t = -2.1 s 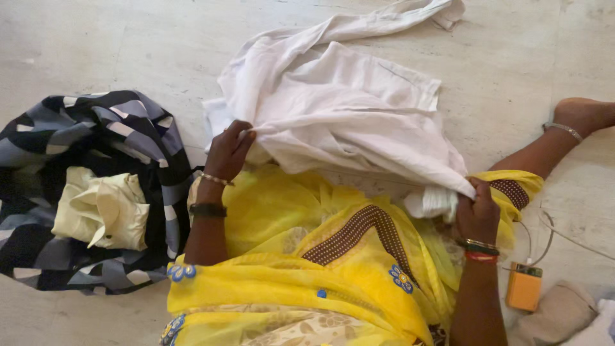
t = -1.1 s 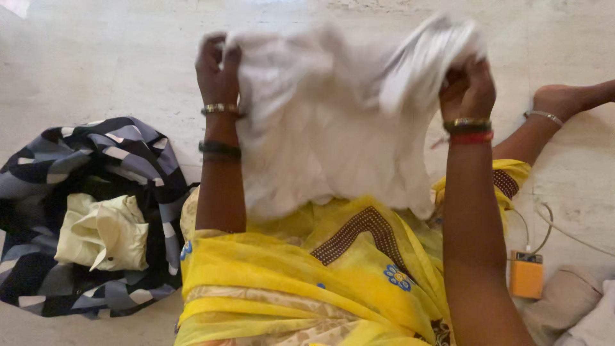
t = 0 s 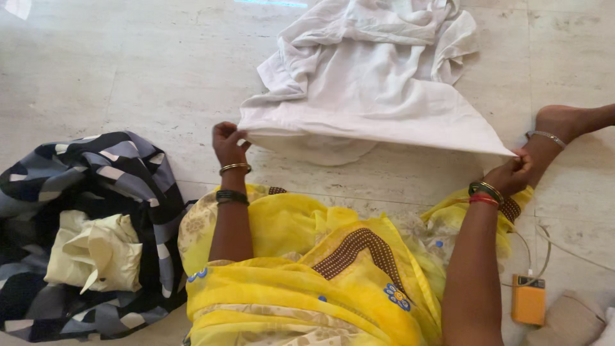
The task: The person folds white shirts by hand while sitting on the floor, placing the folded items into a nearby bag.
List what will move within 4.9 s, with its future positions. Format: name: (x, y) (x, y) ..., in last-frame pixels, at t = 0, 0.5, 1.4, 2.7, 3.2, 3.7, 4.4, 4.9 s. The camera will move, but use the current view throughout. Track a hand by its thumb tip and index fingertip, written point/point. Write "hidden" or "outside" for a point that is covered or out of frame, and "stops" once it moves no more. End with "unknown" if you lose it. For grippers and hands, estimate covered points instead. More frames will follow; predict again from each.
white long-sleeved shirt: (370, 82) (367, 95) (348, 114) (366, 76) (370, 81) (368, 80) (367, 85) (371, 90)
left hand: (242, 133)/(231, 128) (260, 170)/(234, 147) (165, 159)/(152, 156) (241, 151)/(231, 144) (253, 158)/(246, 147) (253, 154)/(260, 129) (270, 154)/(265, 153) (249, 142)/(244, 145)
right hand: (517, 154)/(517, 151) (416, 185)/(436, 157) (468, 167)/(459, 159) (471, 171)/(484, 160) (404, 169)/(410, 158) (275, 186)/(275, 160) (396, 79)/(362, 80) (368, 168)/(379, 154)

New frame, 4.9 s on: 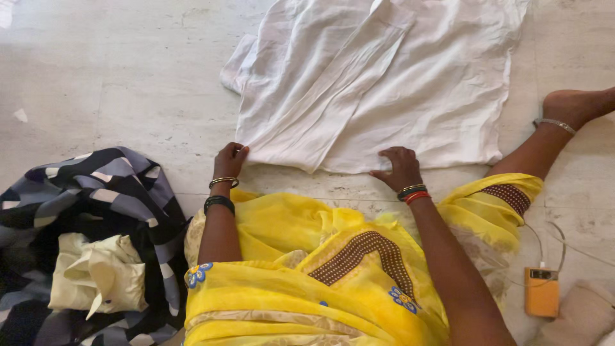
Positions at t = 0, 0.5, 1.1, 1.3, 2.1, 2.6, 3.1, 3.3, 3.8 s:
white long-sleeved shirt: (373, 85) (362, 96) (363, 92) (366, 94) stops
left hand: (247, 148)/(243, 150) (246, 161)/(235, 158) (243, 160)/(236, 160) (241, 159)/(233, 160) (260, 158)/(252, 154) (248, 130)/(238, 123) (315, 181)/(318, 166) (310, 195)/(308, 189) (269, 145)/(265, 142)
right hand: (374, 168)/(384, 153) (380, 155)/(383, 149) (380, 57)/(395, 42) (388, 45)/(399, 41) (470, 123)/(487, 129) (495, 109)/(503, 112) (456, 112)/(468, 96) (441, 113)/(438, 99) (537, 112)/(538, 116)

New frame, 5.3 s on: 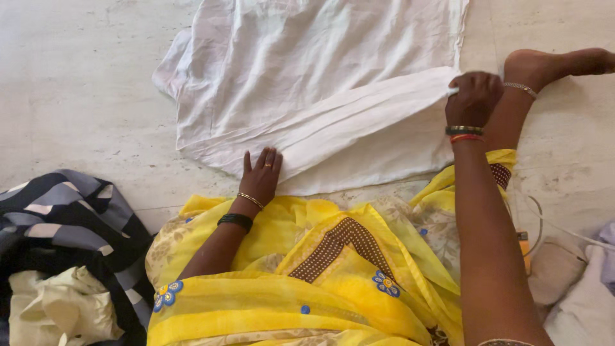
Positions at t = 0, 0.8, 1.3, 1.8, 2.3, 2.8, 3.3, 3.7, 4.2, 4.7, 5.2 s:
white long-sleeved shirt: (322, 91) (320, 93) (316, 95) (303, 88) (314, 96) (313, 86) (316, 89) (309, 87) (319, 85) (324, 81) (329, 107)
left hand: (271, 175)/(278, 153) (284, 178)/(260, 137) (286, 179)/(262, 137) (282, 175)/(254, 135) (267, 159)/(242, 135) (269, 158)/(241, 131) (267, 159)/(239, 133) (265, 161)/(246, 134) (262, 197)/(257, 154) (254, 166)/(255, 161) (245, 186)/(246, 179)
right hand: (460, 93)/(453, 91) (382, 119)/(405, 93) (295, 172)/(310, 141) (402, 115)/(431, 101) (392, 125)/(415, 103) (277, 170)/(285, 137) (407, 116)/(435, 96) (362, 130)/(384, 104) (396, 164)/(402, 124) (422, 150)/(420, 145) (438, 175)/(451, 160)

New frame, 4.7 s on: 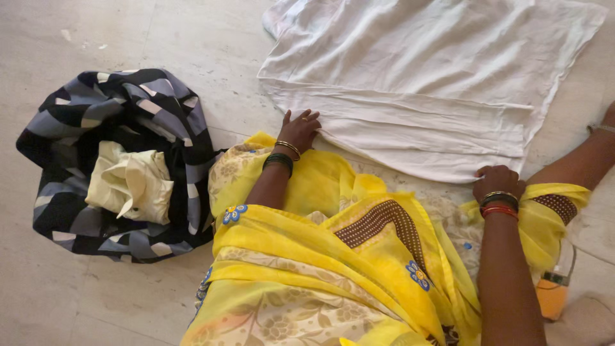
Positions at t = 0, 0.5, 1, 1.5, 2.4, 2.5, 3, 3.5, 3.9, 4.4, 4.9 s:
white long-sleeved shirt: (418, 77) (419, 100) (424, 89) (410, 77) (388, 98) (388, 98) (382, 103) (368, 47) (385, 101) (379, 101) (377, 79)
left hand: (316, 134)/(318, 129) (307, 146)/(309, 141) (333, 69)/(334, 59) (352, 110)/(353, 82) (362, 127)/(361, 100) (362, 129)/(361, 101) (359, 130)/(358, 102) (360, 133)/(359, 106) (359, 130)/(357, 104) (345, 67)/(333, 54) (346, 10)/outside
right hand: (480, 179)/(479, 174) (491, 207)/(510, 197) (561, 142)/(566, 139) (372, 135)/(390, 111) (474, 111)/(496, 94) (473, 100)/(494, 82) outside outside (524, 135)/(512, 138) (381, 93)/(386, 80) outside

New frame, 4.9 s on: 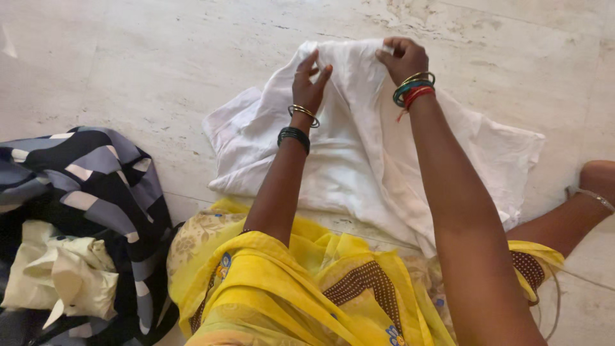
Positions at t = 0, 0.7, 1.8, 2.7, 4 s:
white long-sleeved shirt: (365, 144) (382, 161) (393, 164) (383, 164) (407, 149)
left hand: (332, 73)/(318, 56) (306, 134)/(296, 108) (349, 92)/(359, 91) (287, 73)/(282, 64) (351, 47)/(351, 35)
right hand: (377, 58)/(388, 47) (433, 247)/(445, 222) (550, 235)/(567, 217) (527, 182)/(529, 179) (587, 123)/(613, 118)

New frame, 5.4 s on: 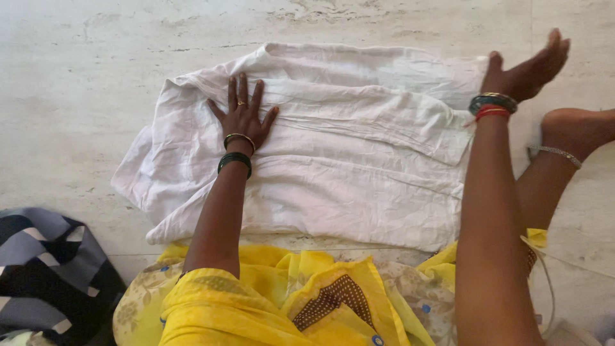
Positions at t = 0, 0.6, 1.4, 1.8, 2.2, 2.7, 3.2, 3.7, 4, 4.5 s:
white long-sleeved shirt: (317, 146) (317, 147) (306, 136) (307, 135) (307, 135) (305, 132) (310, 146) (311, 166) (308, 161) (313, 159)
left hand: (276, 109)/(259, 81) (277, 111)/(263, 83) (265, 30)/(263, 26) (265, 35)/(257, 11) (275, 48)/(271, 43) (271, 40)/(262, 20) (248, 63)/(242, 52) (246, 132)/(245, 117) (290, 122)/(274, 92) (288, 117)/(271, 86)
right hand: (491, 53)/(537, 39) (416, 89)/(445, 69) (476, 39)/(481, 39) (460, 61)/(469, 46) (452, 107)/(461, 96) (466, 49)/(472, 23) (494, 94)/(491, 91) (439, 168)/(441, 153) (334, 139)/(352, 110) (430, 117)/(465, 102)

